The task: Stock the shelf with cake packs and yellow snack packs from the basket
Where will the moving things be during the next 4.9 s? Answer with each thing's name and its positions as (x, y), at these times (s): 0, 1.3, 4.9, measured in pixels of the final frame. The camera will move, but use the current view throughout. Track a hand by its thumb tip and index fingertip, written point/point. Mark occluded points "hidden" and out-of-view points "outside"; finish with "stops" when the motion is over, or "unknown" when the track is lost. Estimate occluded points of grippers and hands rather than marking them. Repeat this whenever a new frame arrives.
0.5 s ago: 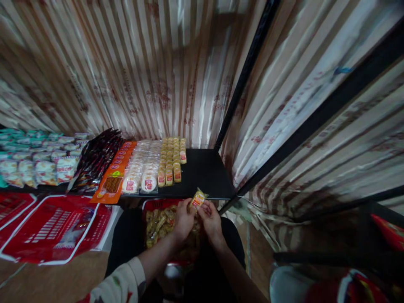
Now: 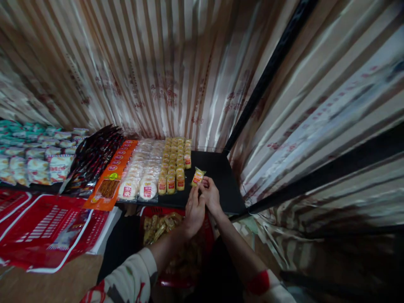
yellow cake pack with red label: (198, 178) (187, 165) (187, 164)
left hand: (201, 195)/(198, 186) (193, 173)/(191, 168) unknown
right hand: (199, 183)/(201, 179) (190, 168)/(190, 168) (188, 232)/(188, 224)

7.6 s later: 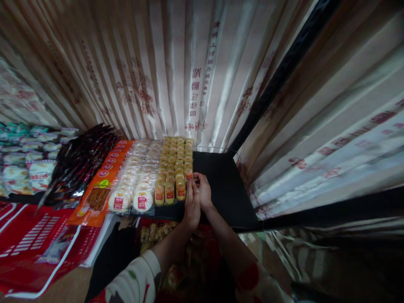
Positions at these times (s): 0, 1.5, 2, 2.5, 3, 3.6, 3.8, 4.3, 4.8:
yellow cake pack with red label: hidden hidden hidden hidden (182, 237) (190, 233) (195, 232) (195, 230) (192, 223)
left hand: (195, 187)/(191, 180) (164, 251)/(168, 240) (169, 237)/(173, 228) (167, 237)/(171, 230) (179, 245)/(182, 237) (185, 239)/(188, 235) (188, 235)/(190, 232) (197, 230)/(198, 224) (188, 225)/(192, 215)
right hand: (193, 180)/(192, 177) (180, 251)/(178, 238) (178, 233)/(172, 222) (183, 228)/(179, 227) (190, 238)/(187, 236) (195, 240)/(192, 232) (201, 238)/(201, 223) (199, 226)/(194, 216) (198, 230)/(192, 217)

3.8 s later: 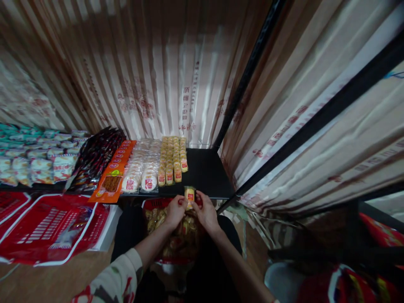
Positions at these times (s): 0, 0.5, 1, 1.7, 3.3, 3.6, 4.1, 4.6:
yellow cake pack with red label: (190, 198) (190, 197) (188, 192) (192, 175) (185, 170) stops
left hand: (185, 201)/(187, 200) (192, 197)/(192, 195) (185, 193)/(188, 187) (190, 185)/(191, 178) (188, 179)/(187, 172) (188, 185)/(187, 178) unknown
right hand: (195, 201)/(194, 193) (193, 195)/(189, 190) (192, 196)/(188, 188) (193, 178)/(194, 177) (186, 170)/(186, 164) (189, 174)/(190, 167) (185, 228)/(184, 230) (180, 238)/(179, 239)

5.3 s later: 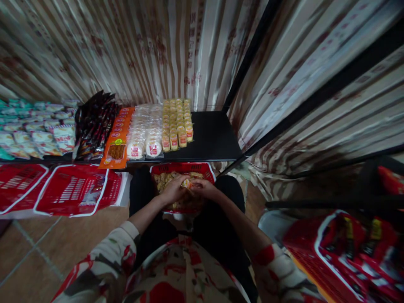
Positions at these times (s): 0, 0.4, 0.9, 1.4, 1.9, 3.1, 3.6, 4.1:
yellow cake pack with red label: (187, 183) (193, 168) (197, 142) (191, 137) stops
left hand: (183, 188)/(190, 178) (188, 171)/(194, 161) (191, 155)/(194, 144) (189, 153)/(191, 144) (188, 154)/(191, 144) (168, 172)/(174, 172) (167, 197)/(170, 191) (170, 199)/(172, 193)
right hand: (190, 188)/(188, 186) (193, 174)/(190, 169) (198, 145)/(198, 142) (193, 139)/(195, 133) (193, 138)/(193, 132) (189, 159)/(188, 157) unknown

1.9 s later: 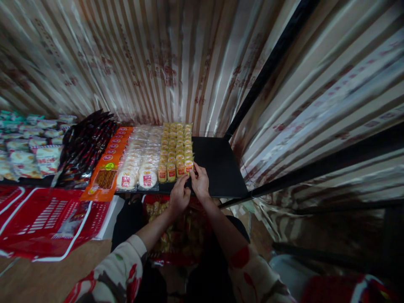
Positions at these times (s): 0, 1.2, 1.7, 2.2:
left hand: (186, 189)/(190, 177) (161, 209)/(168, 207) (158, 239)/(162, 229) (161, 244)/(164, 233)
right hand: (192, 169)/(193, 161) (186, 197)/(185, 192) unknown

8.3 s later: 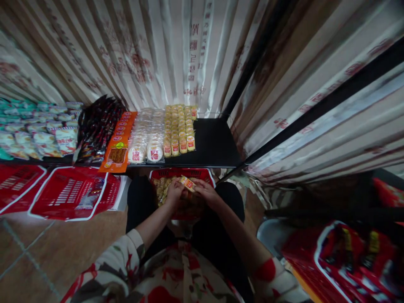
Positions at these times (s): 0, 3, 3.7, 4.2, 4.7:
yellow cake pack with red label: (187, 183) (196, 115) stops
right hand: (194, 186)/(191, 182) (195, 120)/(196, 116) unknown

